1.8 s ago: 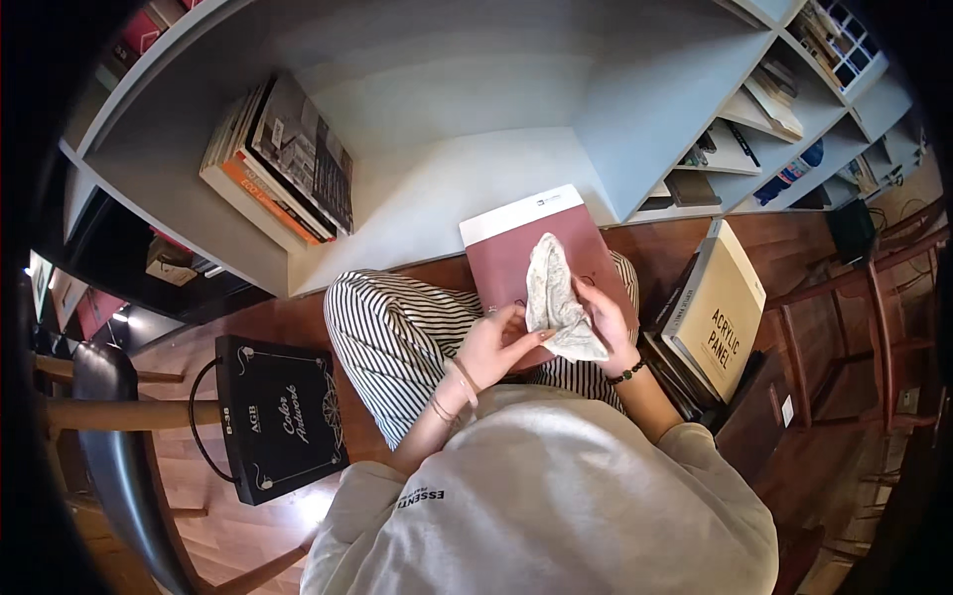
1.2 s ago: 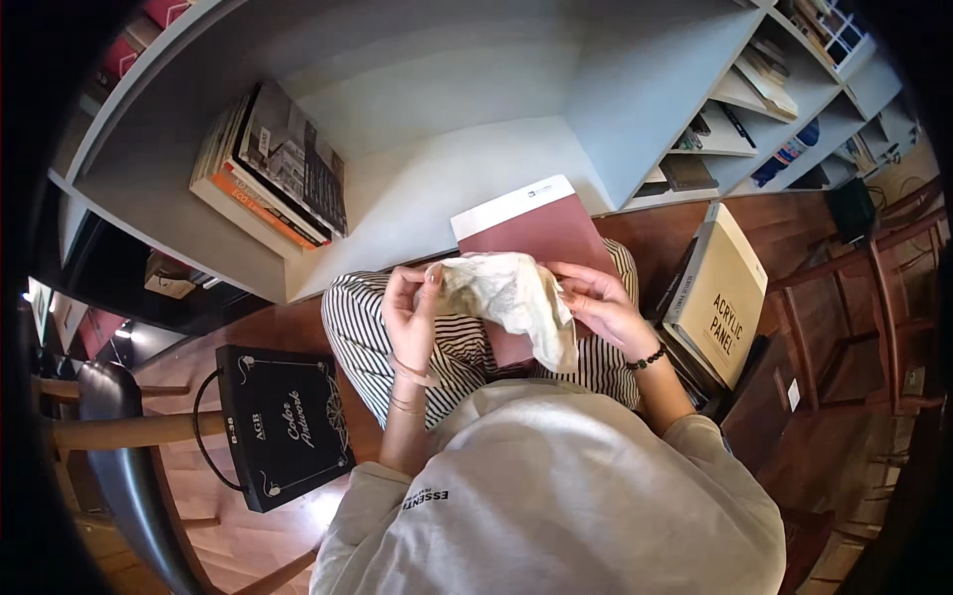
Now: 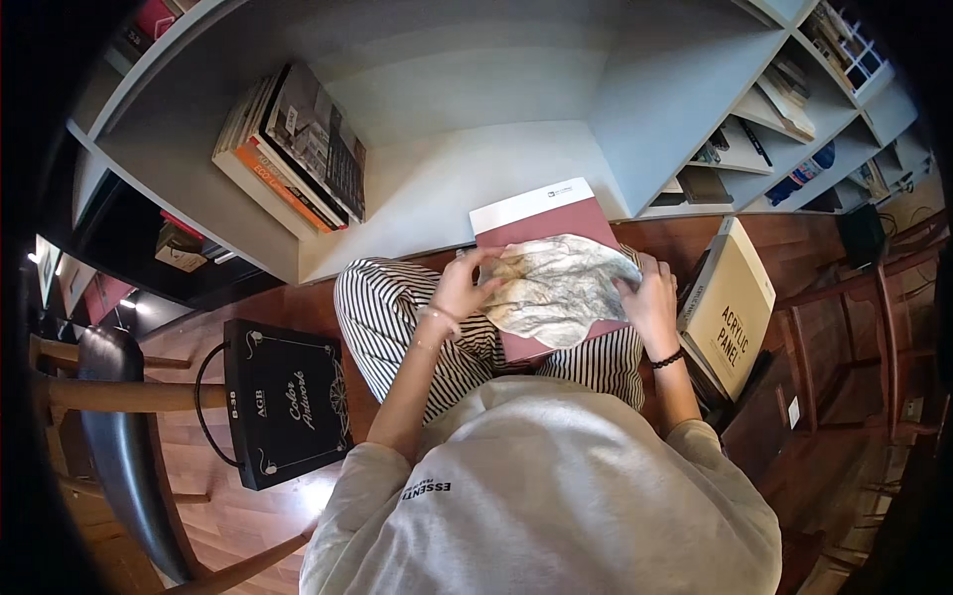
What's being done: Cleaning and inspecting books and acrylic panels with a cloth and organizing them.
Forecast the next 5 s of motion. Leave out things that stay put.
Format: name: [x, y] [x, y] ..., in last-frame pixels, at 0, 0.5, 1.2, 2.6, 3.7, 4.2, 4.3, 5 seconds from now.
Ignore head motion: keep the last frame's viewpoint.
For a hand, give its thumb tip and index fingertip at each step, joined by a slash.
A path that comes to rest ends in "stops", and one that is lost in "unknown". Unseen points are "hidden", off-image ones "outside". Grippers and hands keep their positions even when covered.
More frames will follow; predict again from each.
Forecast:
white cleaning cloth: [557, 287] [610, 231] [561, 280] [476, 291] [603, 268] [596, 255] [583, 231] [568, 259]
left hand: [502, 281]/[497, 253] [534, 189]/[531, 177] [485, 271]/[488, 254] [464, 276]/[499, 254] [470, 273]/[491, 260] [495, 287]/[497, 265] stops
right hand: [623, 281]/[642, 257] [694, 216]/[700, 217] [638, 262]/[639, 252] [500, 278]/[506, 267] [576, 313]/[587, 267] [563, 266]/[584, 224] [555, 244]/[577, 205] [541, 305]/[552, 260]

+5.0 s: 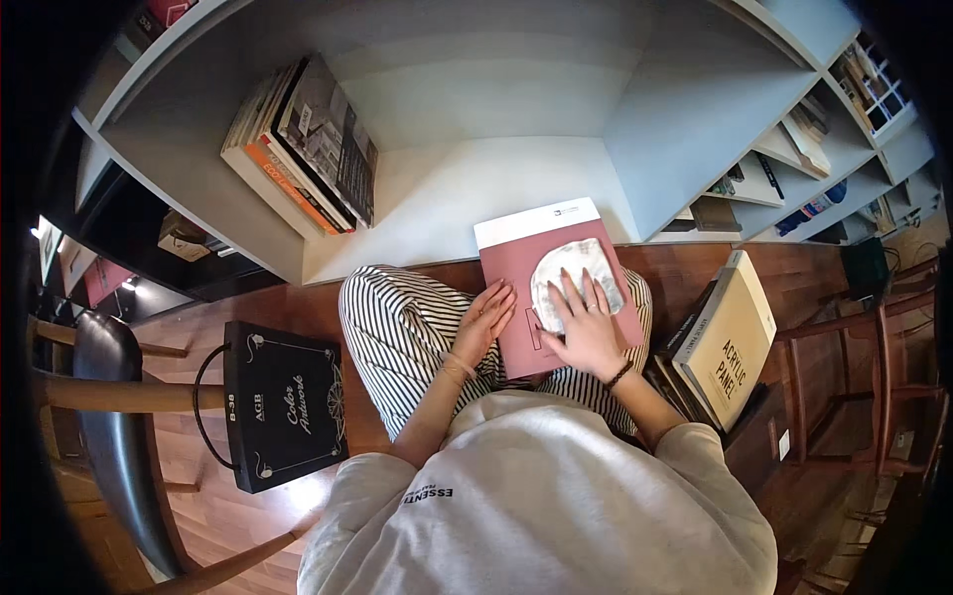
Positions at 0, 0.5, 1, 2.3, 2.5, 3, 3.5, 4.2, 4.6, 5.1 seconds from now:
white cleaning cloth: [575, 283] [558, 311] [555, 313] [579, 321] [583, 323] [562, 275] [557, 266] [543, 162] [566, 225] [552, 204]
pink and white MFC book: [554, 284] [554, 283] [552, 283] [560, 250] [543, 249] [542, 245] [550, 238] [548, 252] [560, 255] [552, 249]
left hand: [495, 304]/[500, 282] [488, 265]/[503, 271] [500, 258]/[509, 261] [555, 368]/[539, 268] [564, 362]/[517, 271] [556, 362]/[523, 280] [550, 365]/[532, 294] [553, 364]/[521, 287] [547, 368]/[529, 299] [547, 360]/[524, 293]
right hand: [544, 327]/[559, 283] [547, 374]/[537, 321] [548, 359]/[539, 317] [555, 357]/[575, 304] [567, 347]/[568, 318] [570, 336]/[580, 269] [533, 316]/[555, 249] [521, 191]/[537, 147] [547, 270]/[556, 212] [537, 240]/[544, 187]

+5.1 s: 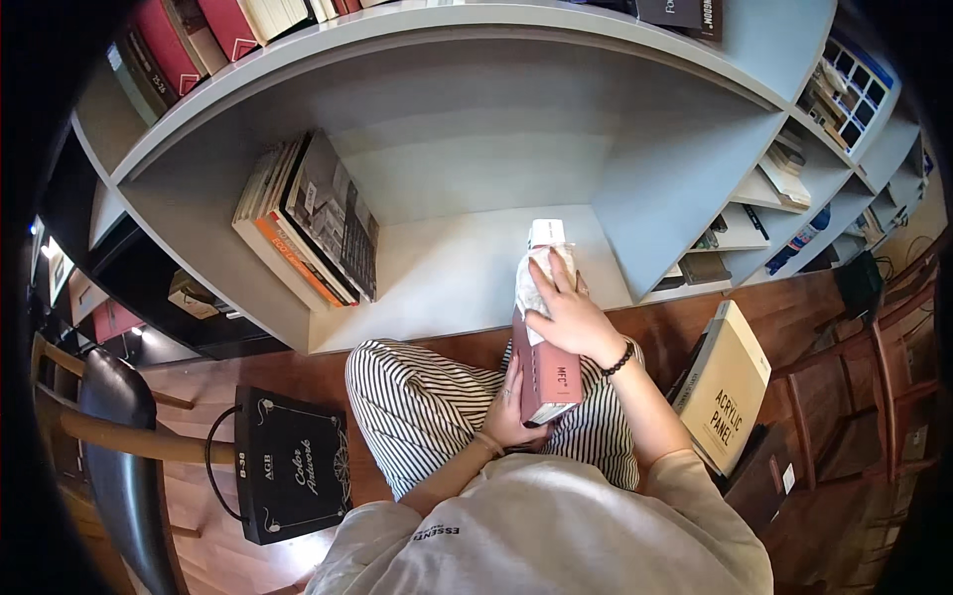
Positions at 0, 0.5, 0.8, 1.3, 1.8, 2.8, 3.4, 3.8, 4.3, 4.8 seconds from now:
white cleaning cloth: [545, 280] [550, 260] [567, 297] [565, 284] [563, 272] [543, 247] [549, 272] [527, 242] [525, 246] [523, 250]
left hand: [547, 425]/[523, 363] [548, 429]/[522, 364] [549, 427]/[534, 369] [550, 424]/[524, 362] [550, 428]/[530, 369] [587, 405]/[585, 388] [590, 398]/[585, 385] [571, 398]/[566, 384] [585, 405]/[582, 391] [568, 395]/[559, 383]
right hand: [532, 315]/[537, 263] [536, 298]/[546, 248] [559, 331]/[567, 276] unknown

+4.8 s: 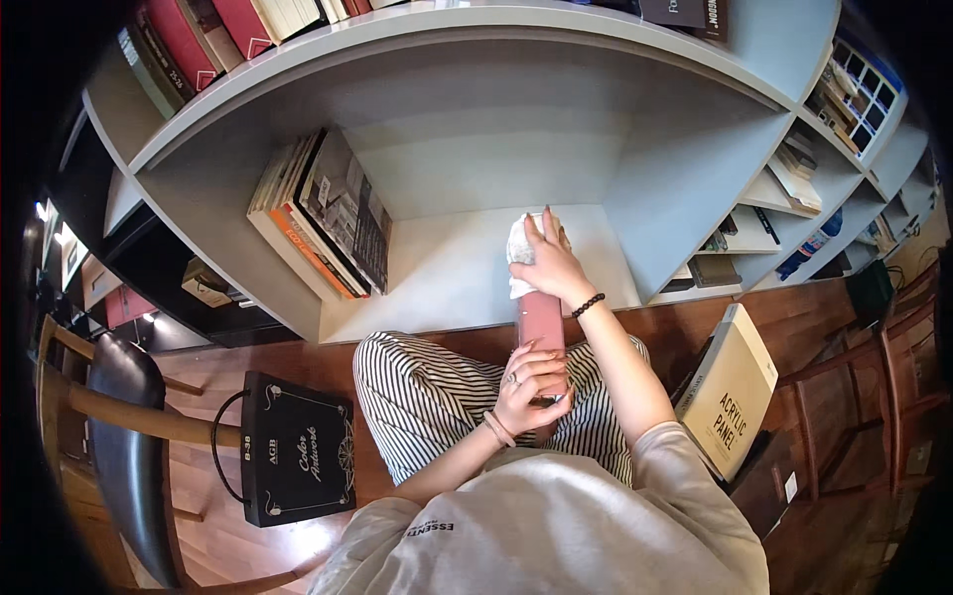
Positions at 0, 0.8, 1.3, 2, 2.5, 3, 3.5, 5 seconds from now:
white cleaning cloth: [530, 247] [557, 280] [549, 239] [549, 276] [561, 251] [552, 289] hidden [644, 324]
pink and white MFC book: [539, 312] [553, 316] [552, 313] [549, 314] [558, 322] [552, 314] [549, 322] [592, 359]
left hand: [569, 391]/[561, 379] [590, 401]/[589, 383] [589, 397]/[587, 382] [587, 400]/[585, 381] [595, 402]/[593, 387] [582, 398]/[572, 375] [579, 400]/[562, 376] [514, 347]/[541, 349]
right hand: [513, 268]/[530, 216] [543, 310]/[562, 251] [538, 258]/[561, 209] [536, 304]/[555, 243] [549, 273]/[574, 222] [536, 319]/[560, 257] unknown

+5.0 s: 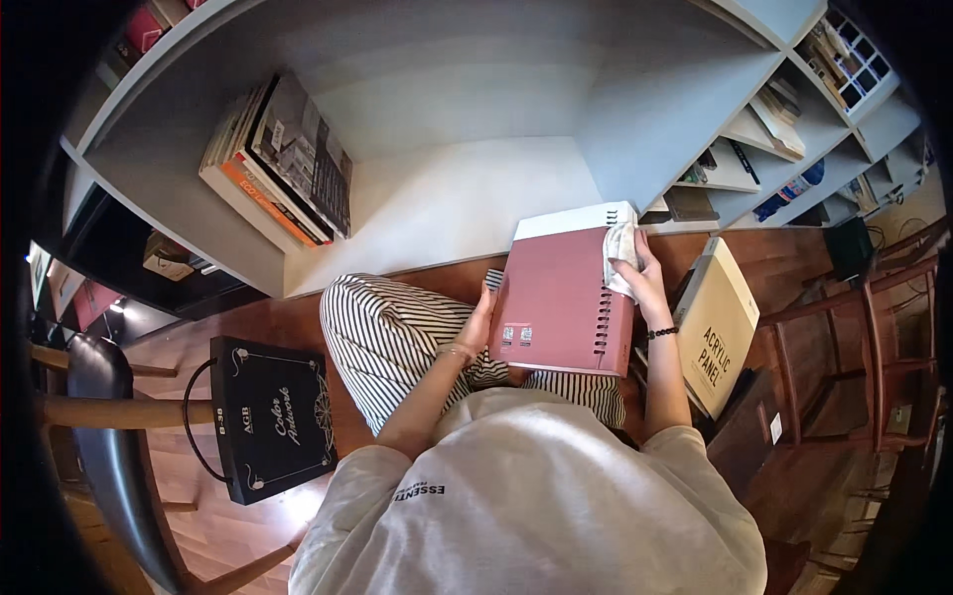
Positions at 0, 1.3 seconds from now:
white cleaning cloth: [619, 253] [545, 313]
right hand: [612, 262]/[628, 229] [518, 339]/[511, 306]

